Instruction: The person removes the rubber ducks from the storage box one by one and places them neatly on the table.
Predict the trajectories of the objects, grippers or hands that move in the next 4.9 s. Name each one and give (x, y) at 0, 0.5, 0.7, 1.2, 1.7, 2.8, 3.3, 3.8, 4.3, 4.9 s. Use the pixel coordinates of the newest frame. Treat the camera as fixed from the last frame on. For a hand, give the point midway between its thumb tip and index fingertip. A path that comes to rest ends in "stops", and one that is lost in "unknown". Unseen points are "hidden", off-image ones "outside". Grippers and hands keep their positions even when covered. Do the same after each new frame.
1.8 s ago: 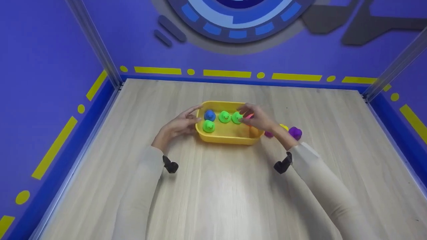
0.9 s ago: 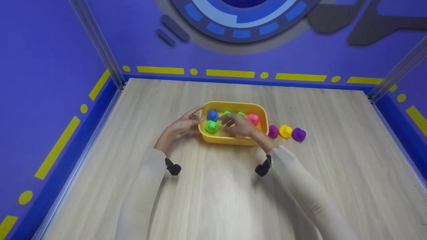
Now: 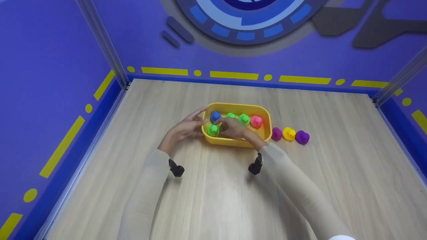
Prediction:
green rubber duck: (213, 130) (213, 130) (213, 129) (221, 125) (231, 124) (257, 124) (263, 122) (273, 120) (284, 118) (298, 123)
right hand: (218, 133) (215, 135) (215, 133) (223, 129) (234, 127) (259, 126) (266, 124) (274, 123) (285, 121) (299, 125)

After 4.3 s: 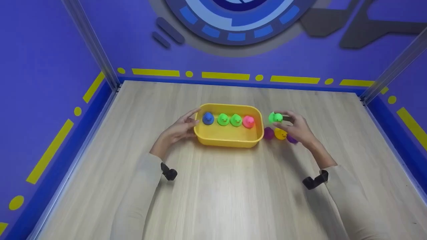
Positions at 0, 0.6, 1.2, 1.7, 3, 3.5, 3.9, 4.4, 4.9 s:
green rubber duck: (276, 118) (289, 122) (301, 126) (308, 131) (307, 138) stops
right hand: (276, 121) (290, 124) (302, 129) (308, 133) (309, 141) (309, 135) (302, 128) (283, 119) (267, 116)

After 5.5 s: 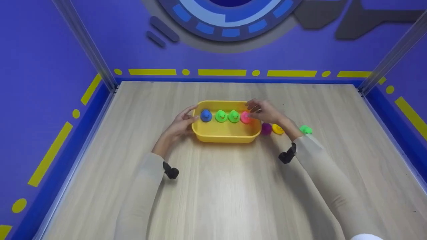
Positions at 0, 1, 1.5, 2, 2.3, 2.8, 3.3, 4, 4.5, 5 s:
pink rubber duck: (246, 117) (243, 123) (242, 124) (239, 128) (240, 127) (243, 122) (247, 117) (264, 111) (274, 112) (285, 113)
right hand: (249, 114) (244, 126) (242, 128) (239, 131) (240, 131) (243, 125) (248, 121) (265, 114) (275, 115) (285, 115)

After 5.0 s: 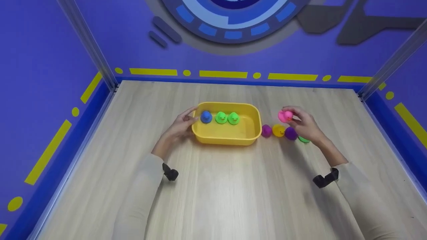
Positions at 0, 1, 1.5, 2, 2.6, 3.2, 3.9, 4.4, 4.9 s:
pink rubber duck: (286, 116) (306, 119) (315, 124) (320, 133) (320, 138) stops
right hand: (286, 118) (307, 121) (316, 127) (322, 135) (320, 141) (319, 142) (317, 133) (293, 121) (271, 116)

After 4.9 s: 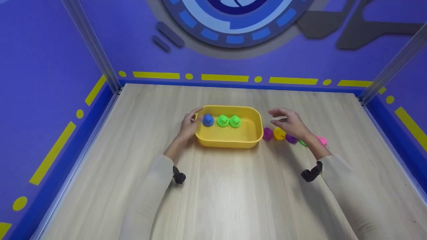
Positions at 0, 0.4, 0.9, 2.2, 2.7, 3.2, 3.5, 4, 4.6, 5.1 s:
green rubber duck: (235, 121) (235, 121) (235, 121) (236, 119) (242, 117) (252, 115) (258, 115) (269, 116) (284, 117) (296, 120)
right hand: (271, 119) (253, 118) (243, 121) (239, 123) (244, 120) (253, 118) (259, 118) (270, 119) (284, 120) (297, 123)

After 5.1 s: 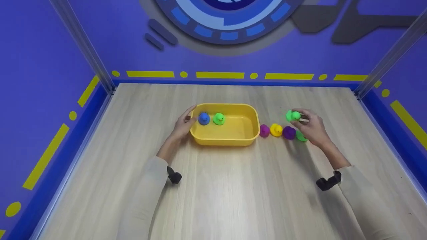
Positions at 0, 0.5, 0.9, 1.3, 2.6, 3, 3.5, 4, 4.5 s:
green rubber duck: (293, 116) (307, 118) (316, 120) (326, 124) (330, 140) stops
right hand: (293, 119) (308, 121) (318, 123) (328, 127) (330, 143) (330, 142) (333, 141) (328, 135) (315, 129)

